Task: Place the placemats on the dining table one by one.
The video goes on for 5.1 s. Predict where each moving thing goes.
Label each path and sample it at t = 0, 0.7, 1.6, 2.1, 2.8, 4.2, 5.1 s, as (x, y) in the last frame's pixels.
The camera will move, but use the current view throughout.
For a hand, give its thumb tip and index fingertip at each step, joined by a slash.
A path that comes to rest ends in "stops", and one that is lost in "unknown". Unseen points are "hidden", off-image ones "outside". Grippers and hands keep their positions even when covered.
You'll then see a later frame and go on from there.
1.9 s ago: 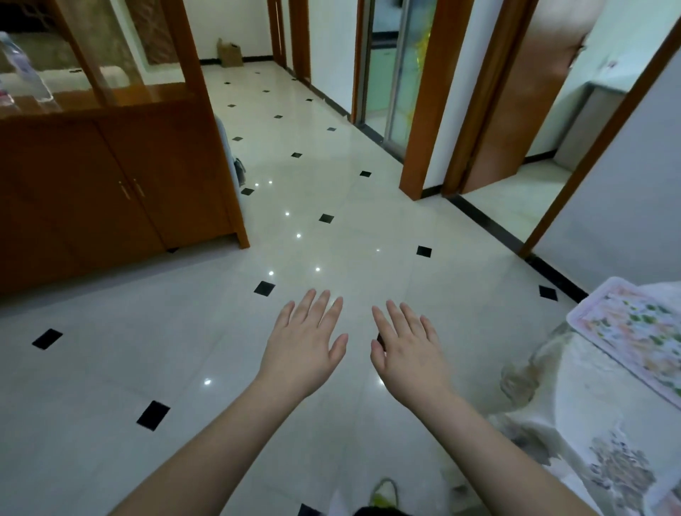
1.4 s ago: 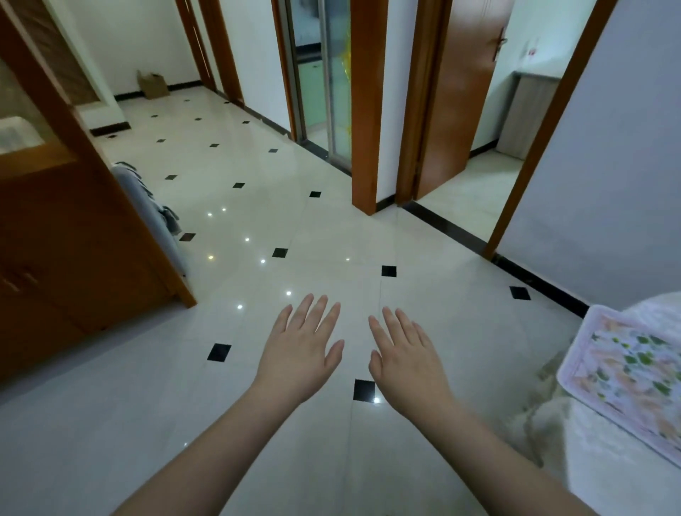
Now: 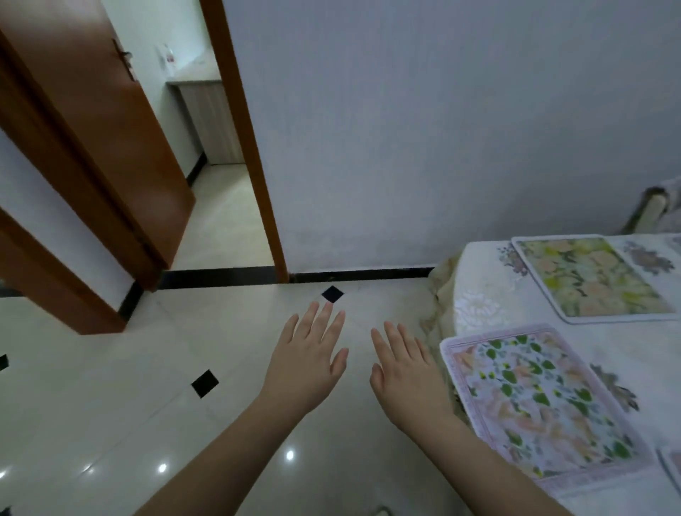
pink-bordered placemat with lilies and green leaves: (541, 402) (541, 402) (541, 402) (529, 393) (527, 384) outside hidden
left hand: (345, 344)/(336, 311) (475, 289)/(479, 277) (507, 362)/(517, 359) (509, 369)/(531, 340) (503, 338)/(518, 326) outside unknown
right hand: (379, 368)/(380, 347) (503, 332)/(514, 329) (556, 420)/(598, 437) (545, 426)/(602, 449) (575, 435)/(623, 459) unknown

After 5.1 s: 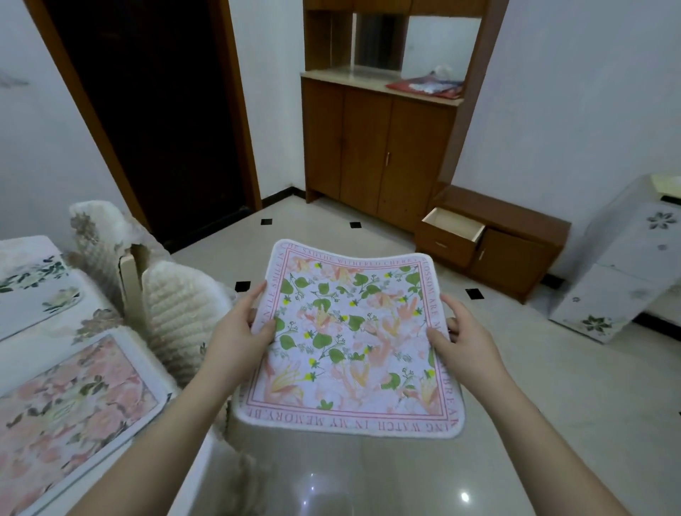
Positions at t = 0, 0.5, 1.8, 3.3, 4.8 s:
pink-bordered placemat with lilies and green leaves: (350, 335) (372, 252) (284, 160) (144, 136) outside
left hand: (275, 320)/(267, 278) (315, 242)/(310, 213) (249, 160)/(235, 148) (110, 137)/(92, 128) outside
right hand: (430, 329)/(433, 291) (431, 251)/(435, 226) (317, 152)/(317, 140) (171, 131)/(166, 123) outside

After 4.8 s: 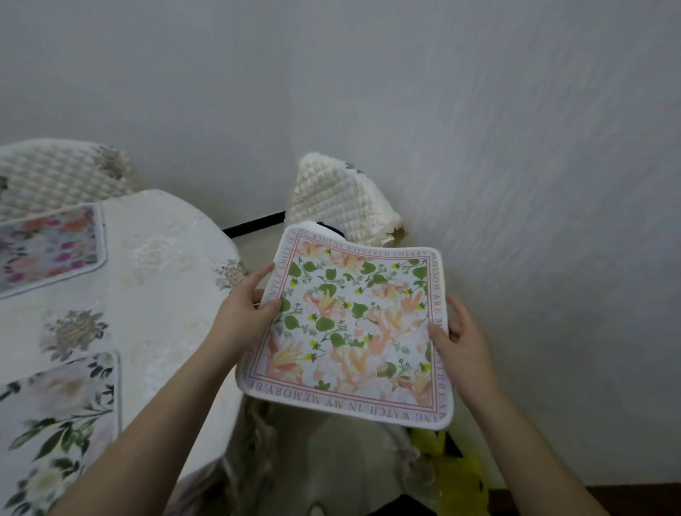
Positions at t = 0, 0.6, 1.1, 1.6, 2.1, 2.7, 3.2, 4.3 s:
pink-bordered placemat with lilies and green leaves: (352, 322) (291, 271) (237, 269) (185, 275) (176, 281) (178, 280) (177, 275) (182, 284)
left hand: (281, 299)/(275, 261) (220, 269)/(205, 245) (167, 276)/(145, 261) (116, 289)/(99, 278) (110, 295)/(101, 290) (110, 303)/(92, 305) (132, 317)/(98, 323) (135, 335)/(103, 344)
right hand: (429, 323)/(439, 290) (345, 249)/(342, 226) (288, 238)/(283, 220) (235, 246)/(236, 230) (226, 261)/(224, 260) (221, 262)/(234, 260) (144, 268)/(140, 274) (123, 265)/(107, 257)

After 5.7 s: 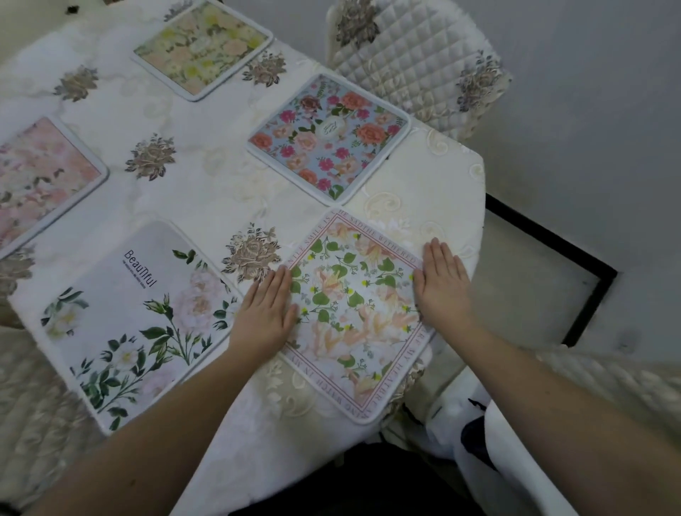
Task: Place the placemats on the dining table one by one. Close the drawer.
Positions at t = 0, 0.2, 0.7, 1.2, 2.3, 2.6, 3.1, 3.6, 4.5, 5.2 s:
left hand: (291, 302)/(284, 270) (318, 298)/(312, 271) (327, 322)/(325, 288) (301, 324)/(299, 289) (272, 432)/(277, 365) (273, 440)/(269, 366) (156, 512)/(150, 422) outside outside outside
right hand: (420, 269)/(431, 246) (367, 317)/(373, 290) (395, 303)/(408, 272) (373, 331)/(386, 298) (333, 476)/(362, 409) (346, 493)/(367, 409) (266, 473)/(284, 400) outside outside outside

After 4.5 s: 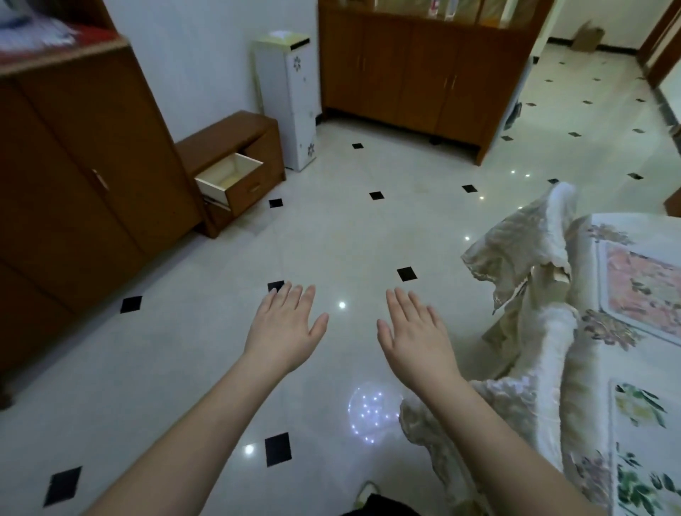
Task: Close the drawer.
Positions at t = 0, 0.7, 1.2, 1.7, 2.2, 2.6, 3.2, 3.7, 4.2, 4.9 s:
left hand: (325, 313)/(310, 283) (277, 203)/(265, 186) (213, 138)/(204, 128) (239, 116)/(227, 108) (238, 105)/(227, 98) (227, 99)/(219, 95) (230, 96)/(223, 99) (231, 119)/(222, 117) (223, 136)/(215, 135) (225, 190)/(229, 194)
right hand: (383, 318)/(390, 289) (318, 207)/(321, 191) (260, 144)/(269, 135) (276, 125)/(283, 126) (266, 102)/(269, 102) (246, 95)/(248, 95) (251, 97)/(251, 97) (246, 116)/(241, 111) (239, 133)/(235, 131) (257, 161)/(260, 167)

